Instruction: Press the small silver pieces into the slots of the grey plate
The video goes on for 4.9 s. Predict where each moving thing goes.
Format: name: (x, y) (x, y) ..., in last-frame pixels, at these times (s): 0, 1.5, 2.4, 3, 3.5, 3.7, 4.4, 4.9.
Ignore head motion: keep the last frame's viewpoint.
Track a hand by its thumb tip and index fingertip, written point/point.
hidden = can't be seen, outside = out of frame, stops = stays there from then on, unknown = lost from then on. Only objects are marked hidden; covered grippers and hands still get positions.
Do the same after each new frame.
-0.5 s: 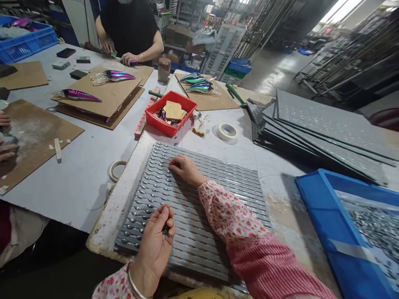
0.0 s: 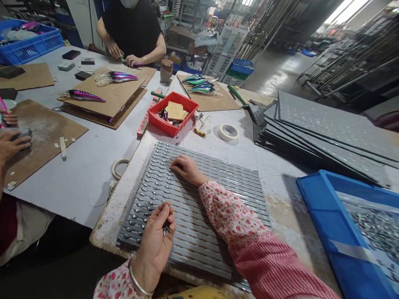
handful of small silver pieces: (166, 227) (163, 216) (164, 215) (163, 212) (167, 220) (166, 218) (163, 215) (167, 220)
small silver piece: hidden hidden (168, 196) (171, 183) (173, 159) (172, 159) hidden hidden
left hand: (169, 207)/(168, 205) (166, 202)/(168, 195) (166, 198)/(165, 195) (164, 198)/(166, 193) (170, 199)/(170, 198) (168, 197)/(168, 198) (165, 200)/(167, 193) (171, 200)/(171, 197)
right hand: (172, 168)/(172, 168) (174, 163)/(173, 163) (170, 200)/(169, 197) (173, 178)/(175, 181) (173, 158)/(176, 162) (173, 159)/(176, 161) (178, 161)/(181, 162) (175, 156)/(174, 157)

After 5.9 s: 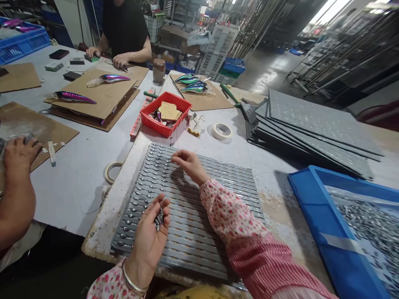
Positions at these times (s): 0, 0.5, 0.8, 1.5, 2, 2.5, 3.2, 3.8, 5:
handful of small silver pieces: (159, 218) (161, 219) (161, 220) (154, 213) (149, 208) (154, 219) (156, 219) (158, 223) (158, 226)
small silver piece: hidden hidden hidden (162, 201) (162, 199) (172, 150) (168, 148) hidden hidden
left hand: (160, 205)/(162, 197) (162, 206)/(164, 199) (162, 207)/(161, 201) (161, 201)/(160, 203) (163, 200)/(160, 202) (156, 203)/(158, 195) (157, 206)/(162, 200) (160, 210)/(162, 207) (159, 211)/(161, 204)
right hand: (171, 160)/(172, 161) (170, 154)/(168, 155) (168, 156)/(168, 157) (163, 202)/(164, 203) (164, 202)/(162, 198) (171, 154)/(171, 154) (169, 150)/(169, 151) (159, 157)/(161, 159) (156, 166)/(159, 166)

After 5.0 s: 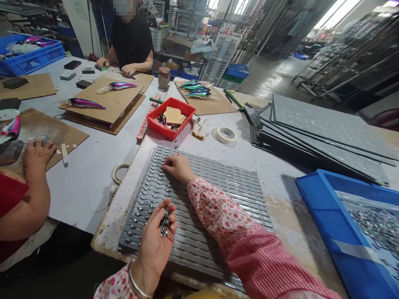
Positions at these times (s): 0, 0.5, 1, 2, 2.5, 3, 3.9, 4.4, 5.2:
handful of small silver pieces: (165, 223) (163, 218) (168, 223) (169, 225) (167, 248) (154, 295) (150, 287) (156, 284) (159, 297)
small silver piece: hidden hidden hidden hidden (173, 227) (175, 249) (166, 251) hidden hidden
small silver piece: hidden hidden hidden hidden hidden hidden hidden (169, 273) (168, 242)
left hand: (165, 209)/(167, 203) (159, 202)/(164, 197) (163, 204)/(169, 199) (172, 209)/(171, 206) (173, 231)/(169, 226) (160, 270)/(163, 262) (162, 279)/(162, 273) (166, 274)/(167, 270) (163, 273)/(166, 273)
right hand: (162, 167)/(165, 167) (169, 201)/(168, 199) (170, 211)/(169, 212) (174, 149)/(175, 150) (177, 231)/(178, 227) (177, 252)/(176, 252) (170, 251)/(174, 255) (171, 276)/(174, 277) (170, 244)/(175, 247)

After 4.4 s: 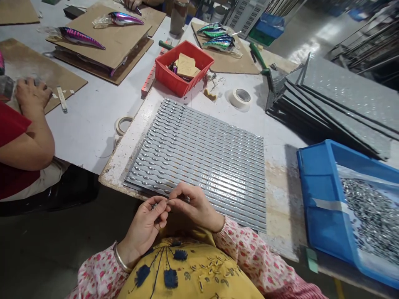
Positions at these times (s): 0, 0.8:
handful of small silver pieces: (155, 208) (157, 216)
small silver piece: (167, 201) (166, 183)
right hand: (170, 201)/(171, 203) (168, 185)/(173, 187)

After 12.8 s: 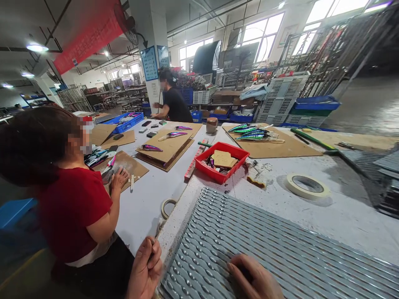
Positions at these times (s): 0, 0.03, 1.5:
left hand: (151, 242)/(153, 245) (153, 247)/(155, 251) outside
right hand: (229, 265)/(233, 274) (230, 264)/(233, 272) outside

